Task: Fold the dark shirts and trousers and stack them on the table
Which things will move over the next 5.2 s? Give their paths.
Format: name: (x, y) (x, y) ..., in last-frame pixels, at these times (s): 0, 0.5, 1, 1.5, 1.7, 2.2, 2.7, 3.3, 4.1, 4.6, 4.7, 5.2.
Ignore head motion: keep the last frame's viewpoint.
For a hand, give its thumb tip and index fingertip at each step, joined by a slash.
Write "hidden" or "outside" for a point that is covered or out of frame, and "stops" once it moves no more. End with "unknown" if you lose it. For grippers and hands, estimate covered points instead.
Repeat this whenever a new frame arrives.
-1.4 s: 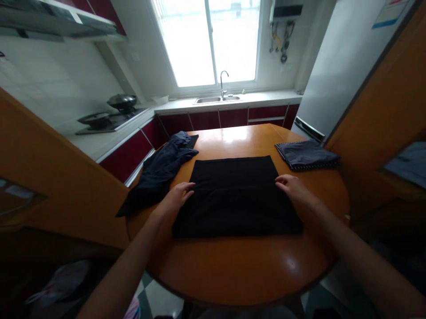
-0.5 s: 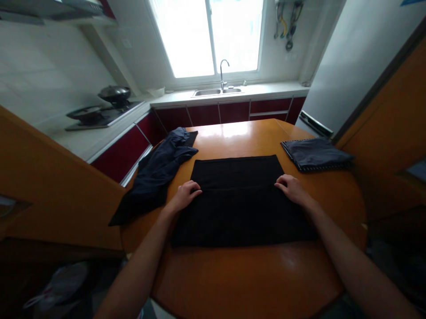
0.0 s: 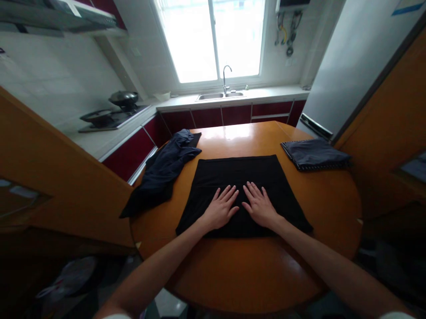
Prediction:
black folded garment: (240, 191) (240, 191) (240, 191) (240, 198) (240, 200) (241, 202) (241, 204) (241, 203) (240, 197) (242, 206) (242, 206) (244, 211)
left hand: (238, 208)/(241, 192) (205, 199)/(204, 186) (189, 205)/(190, 193) (200, 166)/(198, 160) (200, 162)/(199, 157) (200, 160)/(199, 160) (200, 160)/(198, 161) (201, 159)/(200, 157) (198, 162)/(198, 160) (185, 184)/(186, 184) (183, 193)/(184, 194) (177, 228)/(181, 228)
right hand: (244, 202)/(242, 187) (277, 196)/(278, 183) (289, 197)/(284, 188) (275, 161)/(278, 159) (273, 157)/(276, 159) (273, 157)/(276, 158) (273, 157)/(276, 158) (272, 154)/(274, 152) (277, 159)/(279, 159) (293, 181)/(292, 179) (297, 189)/(297, 187) (313, 219)/(311, 219)

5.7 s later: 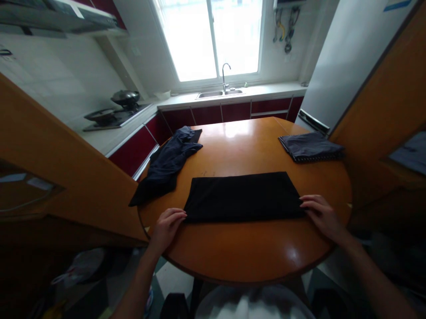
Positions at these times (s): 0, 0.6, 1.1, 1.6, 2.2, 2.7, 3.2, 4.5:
left hand: (183, 217)/(186, 218) (181, 216)/(185, 217) (222, 188)/(225, 178) (240, 186)/(240, 176) (209, 187)/(203, 177) (241, 206)/(241, 192) (251, 198)/(248, 181) (256, 192)/(257, 179)
right hand: (306, 208)/(302, 209) (306, 210)/(301, 210) (273, 184)/(268, 176) (248, 183)/(252, 173) (272, 184)/(279, 175) (253, 206)/(256, 192) (274, 210)/(280, 197) (287, 190)/(283, 187)

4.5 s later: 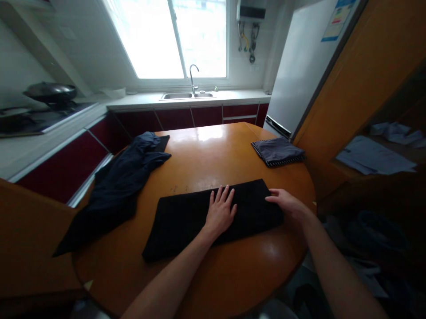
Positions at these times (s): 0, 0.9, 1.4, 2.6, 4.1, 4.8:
black folded garment: (214, 217) (200, 219) (200, 224) (182, 228) (187, 222) (187, 222)
left hand: (235, 204)/(235, 190) (227, 198)/(233, 191) (225, 198)/(224, 178) (151, 213)/(152, 199) (184, 214)/(178, 199) (172, 211)/(168, 199)
right hand: (265, 199)/(261, 195) (247, 199)/(242, 195) (249, 197)/(243, 194) (196, 209)/(193, 197) (215, 242)/(200, 224) (199, 208)/(196, 195)

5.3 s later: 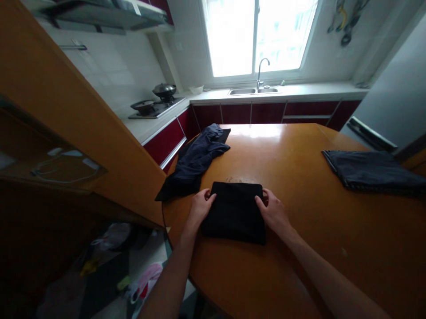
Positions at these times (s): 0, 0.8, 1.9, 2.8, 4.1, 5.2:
black folded garment: (235, 211) (246, 209) (386, 158) (363, 162) (376, 167) (376, 167)
left hand: (214, 193)/(212, 189) (229, 195)/(215, 179) (361, 154)/(352, 142) (371, 164)/(358, 151) (260, 186)/(259, 176) (246, 180)/(245, 171)
right hand: (258, 197)/(261, 190) (261, 195)/(265, 192) (400, 143)/(405, 148) (364, 149)/(375, 143) (269, 186)/(270, 176) (272, 187)/(270, 180)

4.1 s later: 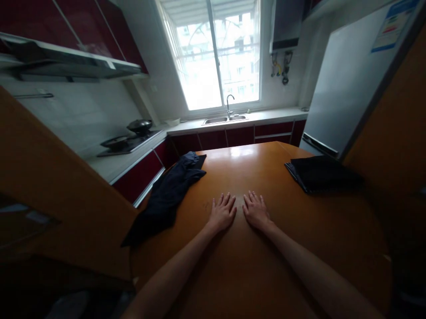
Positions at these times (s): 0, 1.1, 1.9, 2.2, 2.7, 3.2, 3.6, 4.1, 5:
navy button-up shirt: (173, 188) (173, 188) (181, 181) (197, 183) (222, 181) (183, 194) (178, 195) (216, 229) (234, 244)
left hand: (236, 208)/(235, 198) (223, 205)/(221, 195) (187, 184)/(189, 185) (230, 179)/(231, 179) (252, 168)/(255, 167) (145, 202)/(137, 196) (204, 207)/(212, 196) (270, 277)/(280, 255) (238, 176)/(239, 178)
right hand: (244, 206)/(245, 196) (248, 207)/(246, 199) (247, 205)/(245, 200) (251, 197)/(249, 191) unknown

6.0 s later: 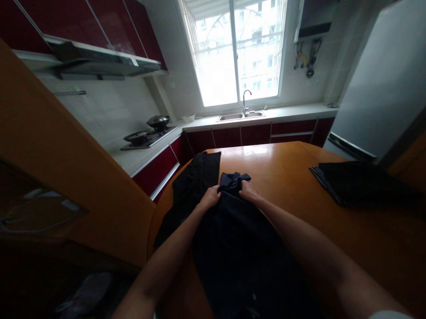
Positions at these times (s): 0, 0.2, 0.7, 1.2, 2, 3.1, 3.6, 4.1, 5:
navy button-up shirt: (243, 251) (248, 241) (263, 205) (262, 203) (268, 206) (278, 252) (276, 254) (272, 238) (272, 236)
left hand: (220, 192)/(223, 190) (227, 173)/(230, 171) (240, 169)/(240, 160) (228, 246)/(239, 232) (237, 230)/(243, 232) (219, 295)/(232, 285) (240, 187)/(243, 174) (228, 168)/(227, 167) (260, 171)/(257, 164)
right hand: (241, 191)/(241, 187) (269, 167)/(268, 165) (281, 164)/(282, 161) (316, 241)/(304, 220) (311, 214)/(310, 204) outside/(388, 306) (306, 188)/(305, 182) (301, 169)/(302, 162) (269, 166)/(271, 161)

